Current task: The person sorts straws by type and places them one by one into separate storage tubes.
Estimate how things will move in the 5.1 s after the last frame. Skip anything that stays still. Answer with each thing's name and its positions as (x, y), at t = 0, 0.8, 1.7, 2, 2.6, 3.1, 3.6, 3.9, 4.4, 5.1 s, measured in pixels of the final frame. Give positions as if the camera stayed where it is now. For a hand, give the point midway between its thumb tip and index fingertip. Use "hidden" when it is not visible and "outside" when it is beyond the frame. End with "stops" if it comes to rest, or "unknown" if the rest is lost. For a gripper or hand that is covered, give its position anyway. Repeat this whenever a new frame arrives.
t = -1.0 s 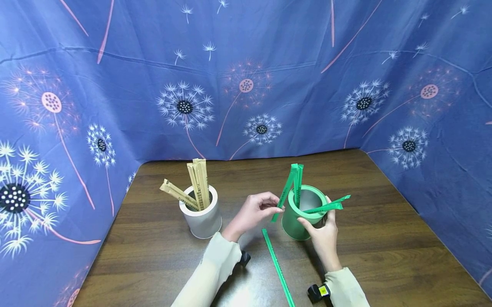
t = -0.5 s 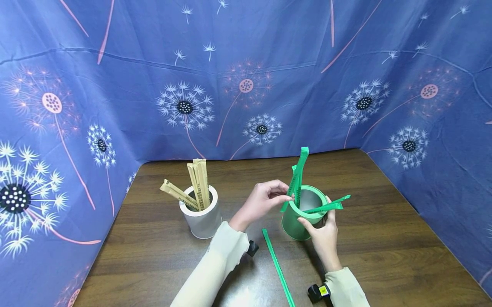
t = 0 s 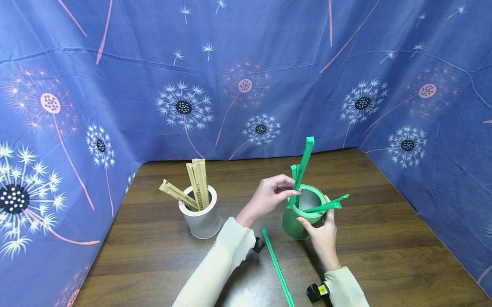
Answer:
green wrapped straw: (301, 171) (304, 173) (305, 174) (304, 178) (300, 193) (322, 205) stops
left hand: (302, 192) (308, 190) (308, 193) (308, 194) (309, 194) (306, 193) (299, 196) (296, 205) (292, 219) (287, 233)

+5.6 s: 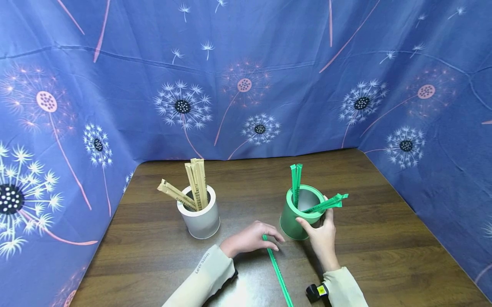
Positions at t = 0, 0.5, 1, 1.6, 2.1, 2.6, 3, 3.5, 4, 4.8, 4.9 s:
green wrapped straw: (277, 269) (277, 269) (277, 269) (277, 269) (276, 270) (277, 271) (282, 272) (285, 262) (285, 244) (286, 211) (287, 207)
left hand: (286, 250) (284, 259) (284, 263) (281, 263) (280, 265) (278, 267) (280, 267) (277, 255) (277, 242) (282, 216) (283, 213)

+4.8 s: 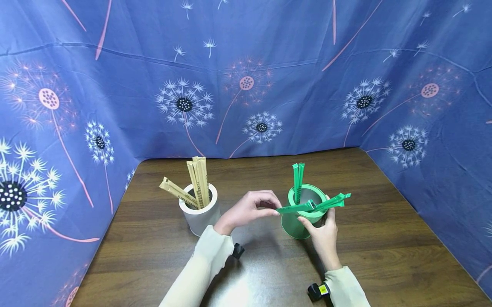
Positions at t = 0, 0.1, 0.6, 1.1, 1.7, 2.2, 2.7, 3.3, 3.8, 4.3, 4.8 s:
green wrapped straw: (288, 210) (289, 206) (287, 185) (288, 167) (301, 168) (306, 173) (307, 175) (306, 176) (299, 191) stops
left hand: (284, 215) (285, 212) (287, 199) (294, 181) (306, 180) (309, 188) (308, 192) (308, 193) (309, 193) (308, 194) (301, 198)

